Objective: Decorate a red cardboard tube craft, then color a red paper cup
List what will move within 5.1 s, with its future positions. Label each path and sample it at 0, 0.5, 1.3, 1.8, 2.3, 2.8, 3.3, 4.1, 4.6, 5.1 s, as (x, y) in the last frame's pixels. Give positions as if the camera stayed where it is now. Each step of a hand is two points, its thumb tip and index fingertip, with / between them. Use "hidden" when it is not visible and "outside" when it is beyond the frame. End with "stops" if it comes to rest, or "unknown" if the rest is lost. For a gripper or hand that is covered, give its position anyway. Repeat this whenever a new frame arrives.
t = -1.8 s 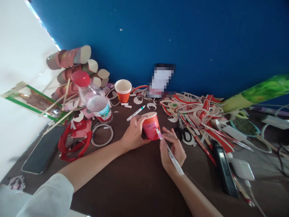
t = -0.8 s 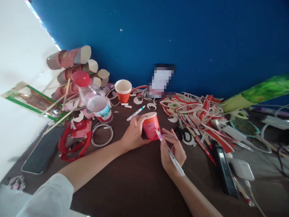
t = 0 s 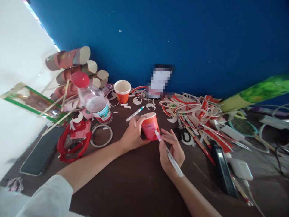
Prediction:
white marker with pink tip: (169, 154) (170, 155) (171, 155) (175, 151) (169, 154) (171, 153) (169, 155) (170, 156) (171, 154) (170, 157)
right hand: (160, 141)/(159, 137) (160, 141)/(159, 138) (161, 141)/(161, 138) (166, 138)/(166, 133) (158, 142)/(158, 138) (161, 140)/(160, 137) (158, 141)/(158, 137) (159, 142)/(158, 139) (162, 140)/(160, 138) (160, 142)/(159, 140)

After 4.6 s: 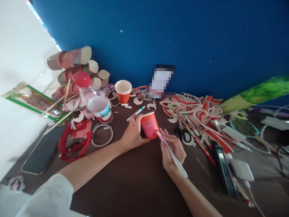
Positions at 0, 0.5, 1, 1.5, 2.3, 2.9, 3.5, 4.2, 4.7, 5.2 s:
red paper cup with pink coloring: (149, 125) (149, 125) (149, 125) (149, 125) (149, 125) (151, 125) (156, 132) stops
white marker with pink tip: (172, 154) (171, 157) (172, 157) (172, 156) (172, 158) (182, 145) (183, 142) stops
left hand: (151, 138)/(143, 114) (150, 139)/(144, 114) (150, 138)/(143, 114) (150, 139)/(143, 114) (150, 138)/(143, 114) (148, 136)/(145, 110) (148, 141)/(152, 113) stops
right hand: (162, 140)/(161, 138) (160, 142)/(159, 140) (161, 142)/(159, 140) (162, 142)/(160, 140) (162, 144)/(159, 143) (177, 133)/(170, 133) (174, 130)/(174, 137) (171, 133)/(171, 141) unknown

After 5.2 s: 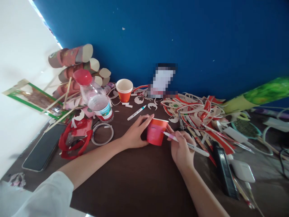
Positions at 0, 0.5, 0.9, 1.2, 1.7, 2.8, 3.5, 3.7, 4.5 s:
red paper cup with pink coloring: (157, 131) (156, 131) (157, 131) (157, 132) (158, 133) (157, 132) (149, 124) stops
white marker with pink tip: (186, 144) (186, 145) (186, 146) (187, 144) (188, 145) (187, 146) (174, 158) (174, 156) (176, 154)
left hand: (149, 141)/(154, 114) (150, 141)/(154, 114) (151, 141)/(154, 113) (150, 141)/(154, 114) (150, 140)/(155, 115) (150, 140)/(155, 115) (150, 138)/(143, 112) stops
right hand: (176, 131)/(174, 139) (176, 133)/(172, 135) (169, 134)/(168, 142) (176, 130)/(173, 139) (174, 131)/(171, 139) (170, 133)/(169, 143) (157, 140)/(158, 140) (157, 139)/(157, 140) (160, 136)/(161, 137)

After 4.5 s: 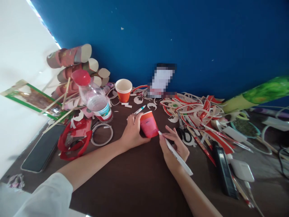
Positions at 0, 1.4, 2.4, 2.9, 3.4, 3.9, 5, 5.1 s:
white marker with pink tip: (175, 154) (175, 151) (168, 148) (167, 150) stops
left hand: (148, 137)/(143, 112) (151, 140)/(145, 114) (153, 141)/(147, 117) stops
right hand: (160, 136)/(160, 137) (167, 138)/(170, 131) (159, 138)/(159, 132) (157, 139)/(157, 133) stops

